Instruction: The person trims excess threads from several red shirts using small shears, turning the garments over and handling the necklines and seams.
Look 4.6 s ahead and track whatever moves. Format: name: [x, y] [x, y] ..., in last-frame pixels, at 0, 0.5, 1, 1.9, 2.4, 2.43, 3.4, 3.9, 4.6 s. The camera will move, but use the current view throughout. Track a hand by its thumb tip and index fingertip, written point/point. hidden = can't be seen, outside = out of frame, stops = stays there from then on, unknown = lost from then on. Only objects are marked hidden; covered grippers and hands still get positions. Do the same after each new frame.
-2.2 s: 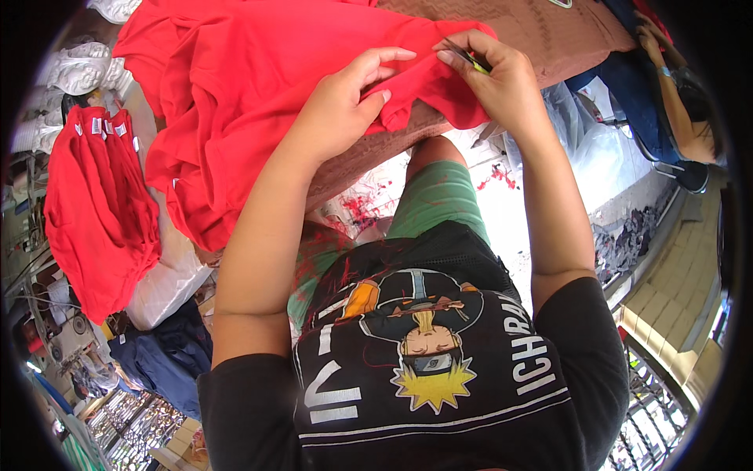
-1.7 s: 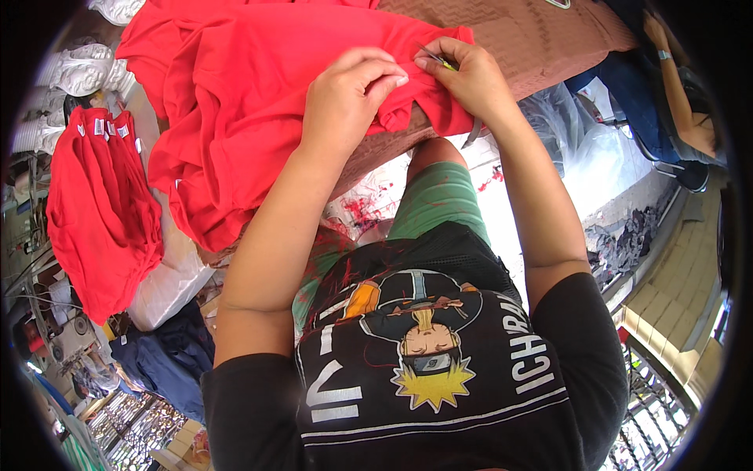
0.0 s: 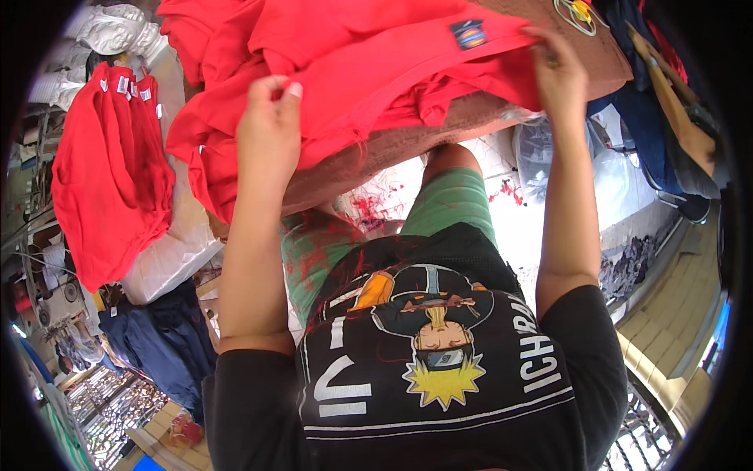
red shirt with logo patch: [347, 82] [338, 70] [340, 62] [317, 79] [328, 73] [326, 73] [315, 83] [317, 87] [315, 99]
small yellow-handled thread snips: hidden [454, 79] [457, 81] [461, 68] [452, 59] [451, 59] [441, 114] [415, 113] [418, 120]
left hand: [290, 88]/[276, 82] [405, 99]/[402, 85] [373, 85]/[382, 85] [347, 104]/[346, 114] [287, 207]/[295, 195] [301, 195]/[311, 179] [360, 107]/[368, 105] [370, 115]/[373, 109] [390, 132]/[385, 124]
right hand: [541, 45]/[538, 28] [440, 79]/[439, 68] [440, 83]/[438, 70] [446, 70]/[443, 58] [440, 66]/[439, 53] [439, 65]/[438, 53] [403, 111]/[410, 100] [381, 118]/[391, 112] [397, 129]/[407, 105]

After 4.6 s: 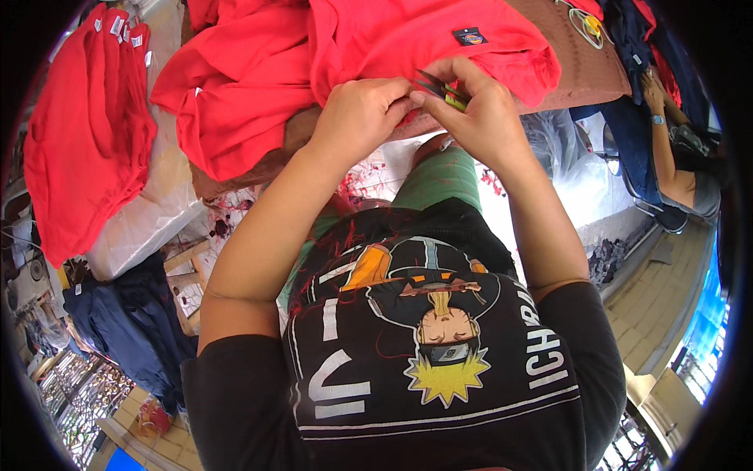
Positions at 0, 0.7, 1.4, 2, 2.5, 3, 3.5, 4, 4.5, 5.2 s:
small yellow-handled thread snips: [444, 91] [437, 108] [453, 105] [440, 86] [437, 89] [440, 108] [440, 108] [432, 108] [436, 100] [456, 97]
left hand: [409, 99]/[404, 90] [412, 91]/[404, 88] [403, 82]/[398, 81] [405, 88]/[400, 87] [409, 98]/[403, 98] [407, 89]/[403, 95] [406, 89]/[400, 96] [410, 95]/[405, 96] [406, 83]/[398, 84] [355, 151]/[355, 122]
right hand: [421, 96]/[433, 74] [439, 116]/[434, 99] [441, 114]/[437, 92] [418, 95]/[420, 96] [424, 95]/[428, 77] [444, 116]/[432, 98] [442, 114]/[431, 98] [428, 115]/[424, 103] [431, 108]/[422, 94] [450, 105]/[443, 86]

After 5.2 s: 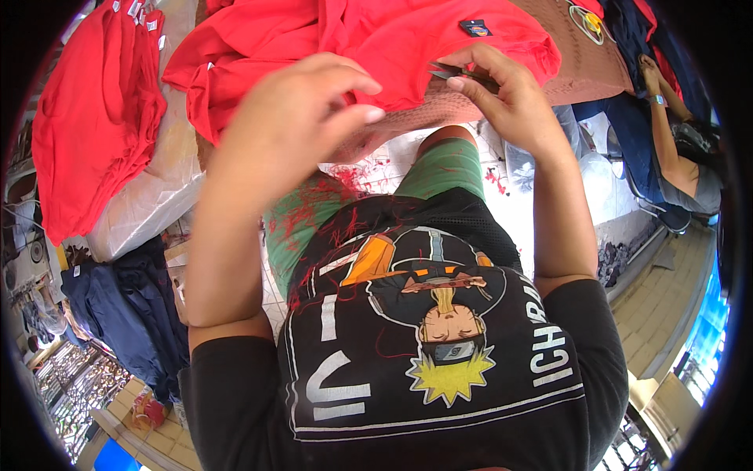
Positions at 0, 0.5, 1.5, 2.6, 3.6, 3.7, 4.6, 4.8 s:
red shirt with logo patch: [347, 35] [347, 46] [349, 35] [345, 43] [353, 55] [347, 53] outside outside
small yellow-handled thread snips: [459, 74] [427, 90] [435, 90] [444, 92] [471, 82] [448, 89] [498, 3] [518, 30]
left hand: [361, 116]/[361, 90] [386, 91]/[377, 91] [380, 98]/[371, 111] [394, 89]/[390, 87] [374, 152]/[355, 159] [389, 175]/[375, 166] [404, 23]/[415, 19] [403, 20]/[410, 18]
right hand: [453, 81]/[446, 64] [416, 93]/[410, 85] [435, 95]/[425, 82] [431, 100]/[431, 88] [463, 83]/[453, 61] [457, 91]/[439, 69] outside/[462, 2] [457, 12]/outside

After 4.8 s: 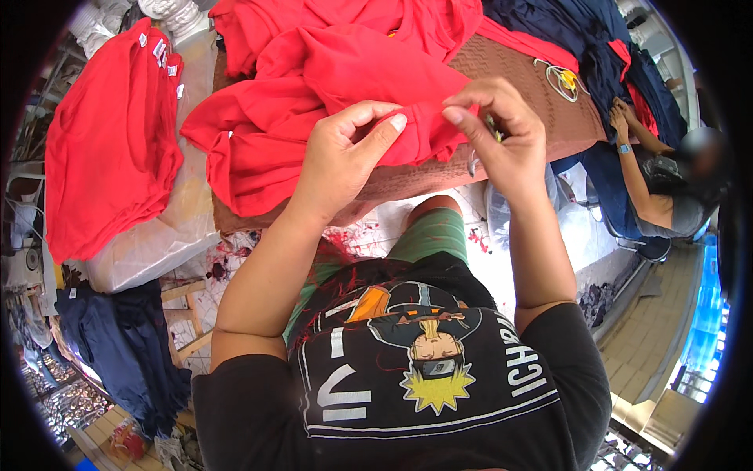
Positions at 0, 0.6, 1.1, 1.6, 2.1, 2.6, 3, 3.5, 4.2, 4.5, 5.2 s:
red shirt with logo patch: [335, 88] [336, 93] [332, 99] [335, 102] [423, 91] [385, 101] [380, 119] [340, 113] [373, 102] [363, 112] [366, 105]
small yellow-handled thread snips: [492, 126] [474, 126] [483, 144] [467, 141] [608, 110] [534, 103] [480, 105] [455, 147] [457, 170] [447, 168] [460, 161]
left hand: [400, 122]/[406, 116] [412, 142]/[415, 128] [403, 140]/[410, 134] [404, 145]/[414, 141] [380, 125]/[407, 99] [313, 57]/[314, 54] [362, 91]/[360, 69] [397, 155]/[398, 123] [398, 143]/[400, 144] [404, 144]/[425, 138] [415, 147]/[422, 135]
right hand: [444, 112]/[448, 99] [438, 133]/[439, 128] [463, 161]/[468, 132] [466, 151]/[461, 130] [587, 80]/[590, 72] [578, 68]/[576, 56] [451, 101]/[448, 103] [425, 150]/[422, 152] [429, 165]/[431, 156] [438, 168]/[436, 156] [448, 159]/[445, 149]

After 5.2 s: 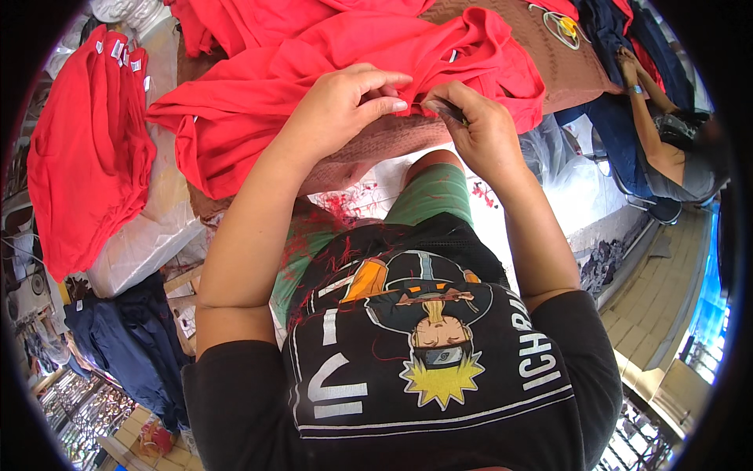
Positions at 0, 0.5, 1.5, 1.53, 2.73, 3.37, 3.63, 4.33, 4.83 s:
red shirt with logo patch: [335, 59] [333, 59] [330, 57] [331, 60] [330, 68] [324, 61] [324, 61] [314, 85] [325, 85]
small yellow-handled thread snips: [451, 111] [434, 95] [436, 120] [431, 122] [433, 108] [445, 107] [442, 109] [466, 79] [410, 113]
left hand: [396, 99]/[404, 84] [405, 100]/[405, 95] [370, 108]/[363, 99] [375, 113]/[371, 95] [401, 111]/[401, 99] [394, 94]/[392, 89] [393, 92]/[391, 89] [171, 105]/[216, 76] [356, 135]/[349, 122]
right hand: [436, 109]/[432, 98] [433, 100]/[428, 79] [420, 125]/[423, 103] [415, 127]/[417, 107] [429, 119]/[427, 86] [450, 116]/[442, 101] [451, 115]/[437, 97] [458, 89]/[450, 63] [399, 119]/[393, 104]

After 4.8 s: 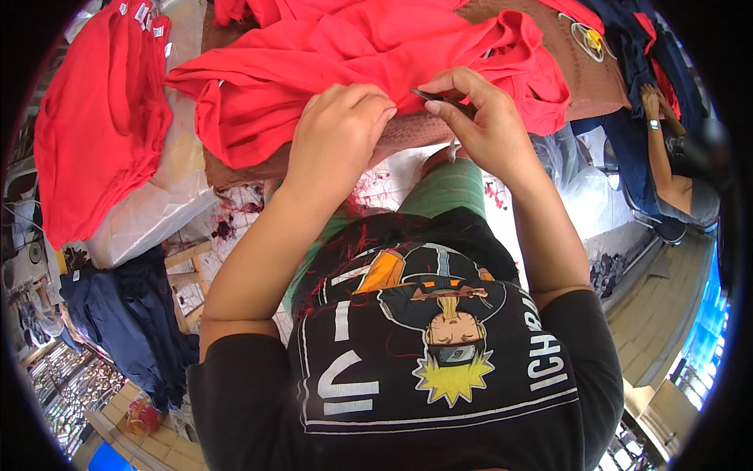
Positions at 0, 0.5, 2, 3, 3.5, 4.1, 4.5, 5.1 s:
red shirt with logo patch: [359, 65] [359, 74] [365, 61] [367, 48] [357, 57] [370, 60] [364, 73] [369, 69]
small yellow-handled thread snips: [445, 101] [423, 121] [676, 381] [444, 7] [405, 23] outside [417, 37] [422, 28]
left hand: [388, 117]/[382, 103] [381, 125]/[382, 115] [358, 166]/[350, 147] outside [326, 17]/outside [360, 28]/[366, 7] [367, 36]/[372, 18] [363, 37]/[369, 20]
right hand: [433, 106]/[428, 90] [429, 132]/[416, 108] [646, 393]/[644, 370] [411, 3]/outside [374, 18]/[371, 10] [424, 16]/outside [389, 34]/[380, 10] [413, 41]/[413, 6]

